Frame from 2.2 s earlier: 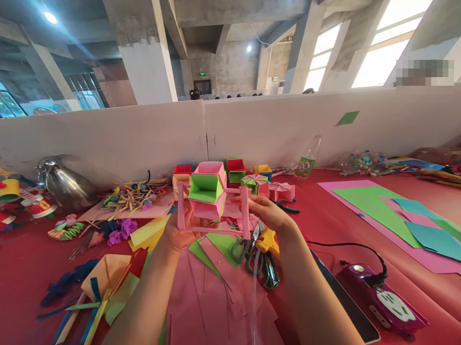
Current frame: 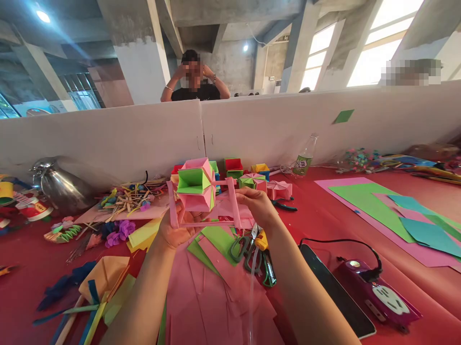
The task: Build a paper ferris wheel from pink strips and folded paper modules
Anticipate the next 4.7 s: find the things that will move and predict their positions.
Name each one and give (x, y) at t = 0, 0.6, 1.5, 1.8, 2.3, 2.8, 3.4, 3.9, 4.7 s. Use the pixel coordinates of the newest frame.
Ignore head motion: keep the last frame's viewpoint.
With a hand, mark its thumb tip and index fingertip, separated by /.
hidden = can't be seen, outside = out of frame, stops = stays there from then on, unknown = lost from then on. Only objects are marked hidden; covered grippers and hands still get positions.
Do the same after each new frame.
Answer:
pink and green paper ferris wheel: (197, 190) (187, 184) (194, 188) (190, 187) (174, 183) (179, 183) (217, 197) (228, 210) (224, 213)
left hand: (185, 203)/(197, 194) (180, 203)/(193, 191) (184, 202)/(197, 193) (181, 201)/(194, 191) (170, 201)/(182, 191) (173, 200)/(184, 190) (202, 211)/(208, 209) (200, 224)/(204, 221) (194, 221)/(201, 218)
right hand: (235, 195)/(232, 194) (270, 177)/(265, 181) (233, 193)/(233, 197) (248, 184)/(251, 194) (251, 187)/(246, 186) (229, 217)/(236, 227) (261, 221)/(260, 230) (239, 225)/(244, 236) (245, 222)/(250, 237)

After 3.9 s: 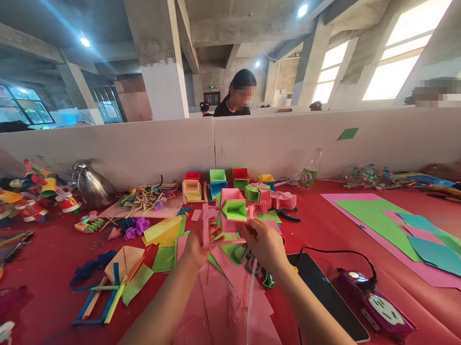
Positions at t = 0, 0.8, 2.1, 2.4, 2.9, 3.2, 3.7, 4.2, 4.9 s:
pink and green paper ferris wheel: (233, 213) (229, 215) (211, 240) (209, 253) (210, 260) (211, 261) stops
left hand: (207, 223)/(212, 221) (203, 221)/(209, 219) (190, 240)/(192, 240) (172, 249)/(177, 237) (196, 249)/(199, 244) (198, 249)/(201, 249) (198, 252)/(201, 254) (196, 254)/(199, 259) (199, 253)/(199, 260)
right hand: (242, 226)/(246, 236) (247, 223)/(250, 237) (238, 246)/(247, 258) (237, 263)/(244, 274) (214, 240)/(213, 236) (208, 251)/(211, 247) (212, 242)/(213, 245) (215, 240)/(215, 244) (216, 239)/(214, 245)

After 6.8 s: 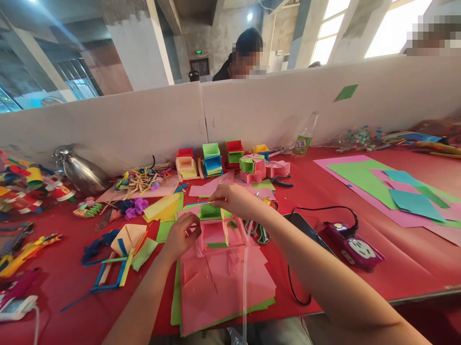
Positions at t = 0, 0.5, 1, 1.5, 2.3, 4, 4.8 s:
pink and green paper ferris wheel: (214, 225) (216, 220) (216, 219) (216, 219) (294, 160) (292, 157) (292, 157)
left hand: (197, 228)/(201, 229) (198, 229)/(198, 217) (191, 228)/(182, 217) (200, 233)/(195, 216) (272, 166)/(261, 148) unknown
right hand: (214, 204)/(210, 204) (244, 199)/(239, 198) (242, 222)/(241, 213) (242, 229)/(245, 233) (313, 158)/(315, 164) (325, 158)/(324, 157) (309, 164)/(310, 163)

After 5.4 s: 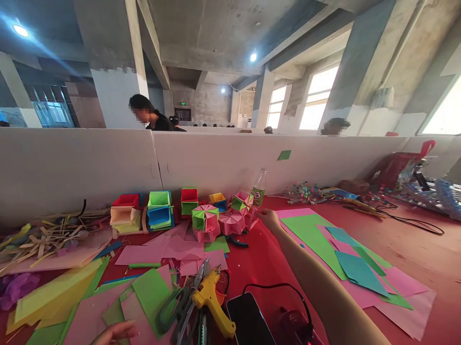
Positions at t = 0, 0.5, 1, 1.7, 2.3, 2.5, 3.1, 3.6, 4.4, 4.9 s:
right hand: (256, 211)/(257, 209) (263, 225)/(262, 224) (153, 250)/(155, 254) outside outside outside outside unknown

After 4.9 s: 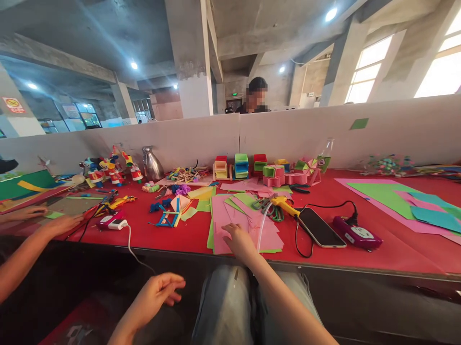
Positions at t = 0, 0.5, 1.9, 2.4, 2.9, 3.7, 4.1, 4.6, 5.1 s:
large pink paper sheet: (229, 218) (229, 218) (229, 218) (229, 218) (229, 218) (238, 213) (229, 200) (240, 201) (225, 212)
left hand: (180, 283)/(185, 280) (165, 261)/(170, 255) (188, 275)/(190, 280) unknown
right hand: (221, 236)/(221, 229) (186, 264)/(187, 263) (196, 293)/(181, 274) (229, 246)/(226, 232) (233, 246)/(232, 250) (245, 231)/(244, 219) (256, 235)/(251, 226) (271, 210)/(264, 190) (258, 214)/(256, 214)

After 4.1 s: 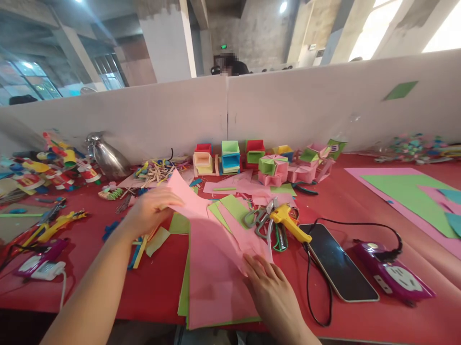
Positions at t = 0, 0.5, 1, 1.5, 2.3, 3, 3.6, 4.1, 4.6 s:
large pink paper sheet: (209, 225) (224, 241) (203, 246) (210, 244) (212, 248) (216, 278) (205, 262) (210, 268) (210, 273)
yellow hot glue gun: (286, 219) (286, 219) (286, 219) (285, 217) (273, 201) (275, 204) stops
left hand: (179, 208)/(183, 208) (208, 268)/(230, 258) (201, 268)/(217, 254) (219, 268)/(230, 250) (217, 274)/(230, 256) (153, 294)/(161, 293) (196, 296)/(197, 262) (218, 323)/(213, 273) (211, 313)/(207, 275)
right hand: (248, 277)/(240, 261) (273, 262)/(265, 243) (252, 252)/(248, 245) (292, 230)/(297, 225) (285, 230)/(273, 207) (263, 282)/(252, 277) (247, 252)/(245, 232) (248, 257)/(242, 235) (253, 257)/(242, 245)

